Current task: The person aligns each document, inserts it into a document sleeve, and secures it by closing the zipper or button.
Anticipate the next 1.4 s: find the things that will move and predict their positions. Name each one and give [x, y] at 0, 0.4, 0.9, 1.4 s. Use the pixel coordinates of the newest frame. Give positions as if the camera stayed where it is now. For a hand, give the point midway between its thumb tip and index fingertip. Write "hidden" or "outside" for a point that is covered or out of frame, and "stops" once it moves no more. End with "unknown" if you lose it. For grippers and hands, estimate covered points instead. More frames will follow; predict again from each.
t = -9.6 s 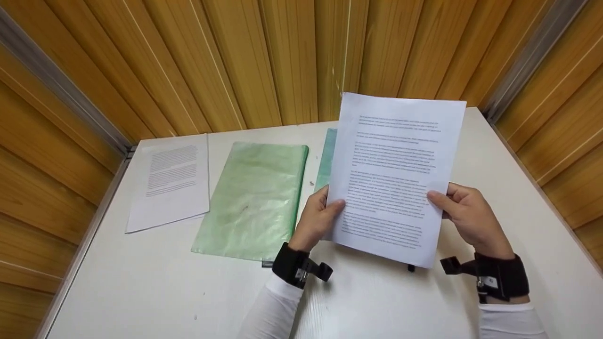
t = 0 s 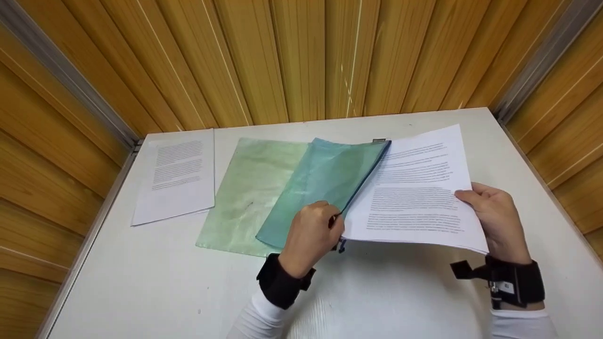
left hand: [337, 226] [350, 224] [346, 238] [347, 240]

